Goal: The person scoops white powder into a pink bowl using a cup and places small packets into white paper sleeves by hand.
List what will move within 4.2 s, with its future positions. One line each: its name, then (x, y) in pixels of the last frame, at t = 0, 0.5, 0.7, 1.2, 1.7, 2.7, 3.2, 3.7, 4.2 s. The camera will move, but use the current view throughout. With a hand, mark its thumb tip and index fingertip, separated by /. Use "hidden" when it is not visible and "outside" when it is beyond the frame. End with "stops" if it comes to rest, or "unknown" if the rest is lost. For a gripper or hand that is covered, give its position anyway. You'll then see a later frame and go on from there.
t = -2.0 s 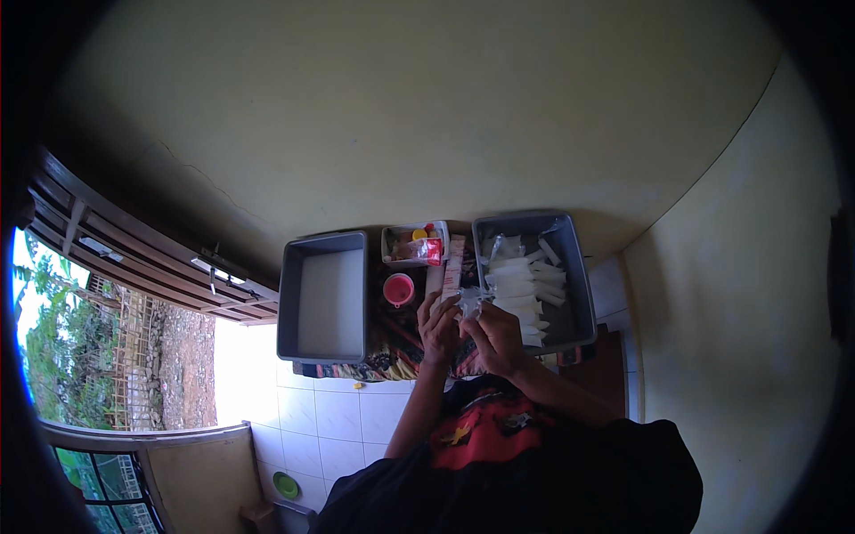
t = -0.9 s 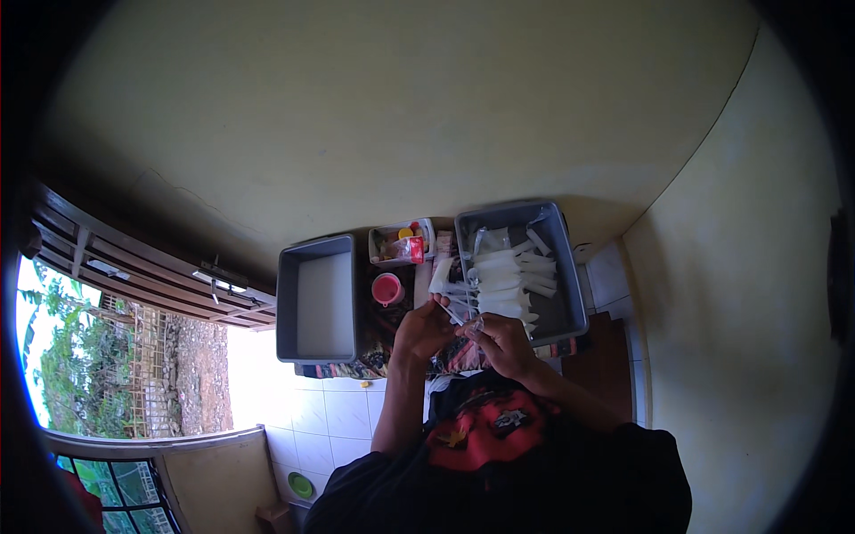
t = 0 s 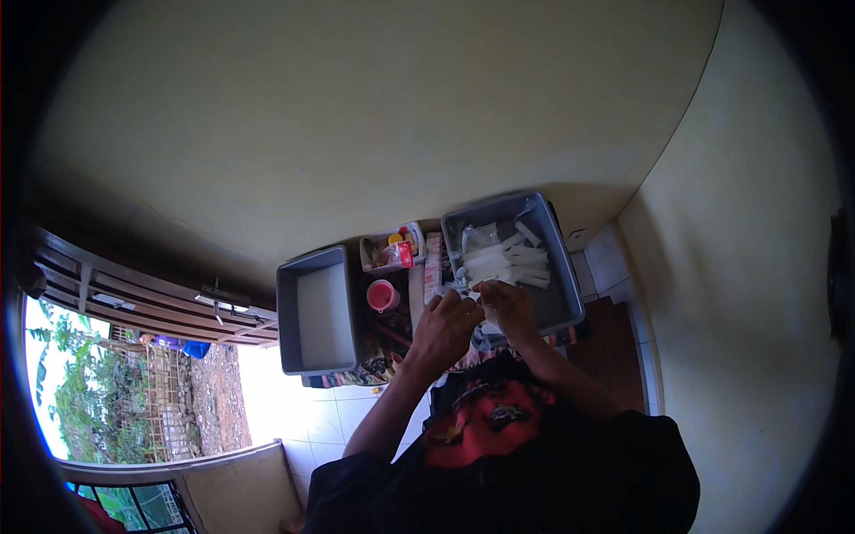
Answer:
clear plastic sleeve with white filling: (486, 324) (494, 317) (492, 319) (488, 318) (490, 312) (464, 326) (459, 339) (460, 343) (507, 302)
left hand: (467, 324)/(478, 316) (482, 303)/(487, 298) (474, 299)/(480, 295) (477, 300)/(473, 295) (476, 286)/(477, 277) (441, 302)/(439, 297) (446, 320)/(446, 313) (467, 333)/(466, 326) (499, 302)/(498, 298)
right hand: (482, 287)/(474, 291) (488, 286)/(487, 287) (484, 295)/(482, 291) (486, 299)/(486, 291) (487, 294)/(481, 293) (473, 298)/(471, 292) (455, 321)/(455, 316) (468, 325)/(468, 321) (500, 278)/(503, 265)

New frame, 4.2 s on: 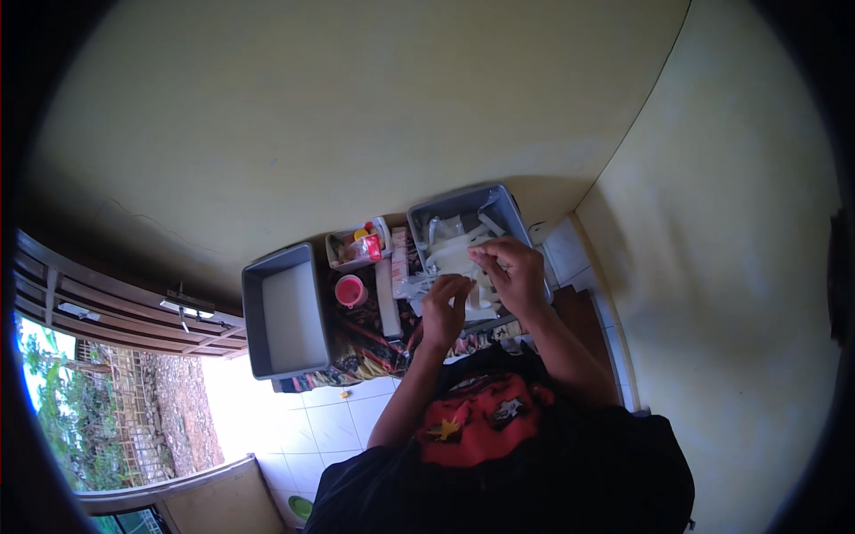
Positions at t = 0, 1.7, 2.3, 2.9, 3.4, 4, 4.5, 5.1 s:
clear plastic sleeve with white filling: (481, 283) (456, 264) hidden hidden hidden hidden hidden hidden
empty clear plastic sleeve: hidden hidden hidden (404, 329) (386, 326) (368, 334) (344, 333) (318, 318)
left hand: (470, 287)/(469, 283) (458, 281)/(443, 264) (381, 315)/(382, 306) (396, 336)/(400, 325) (376, 321)/(376, 307) (357, 325)/(359, 321) (334, 326)/(337, 325) (313, 322)/(312, 320)
right hand: (473, 260)/(475, 247) (462, 265)/(458, 249) (400, 313)/(392, 302) (406, 326)/(403, 321) (388, 314)/(387, 309) (369, 325)/(370, 290) (346, 325)/(353, 274) (334, 313)/(337, 285)

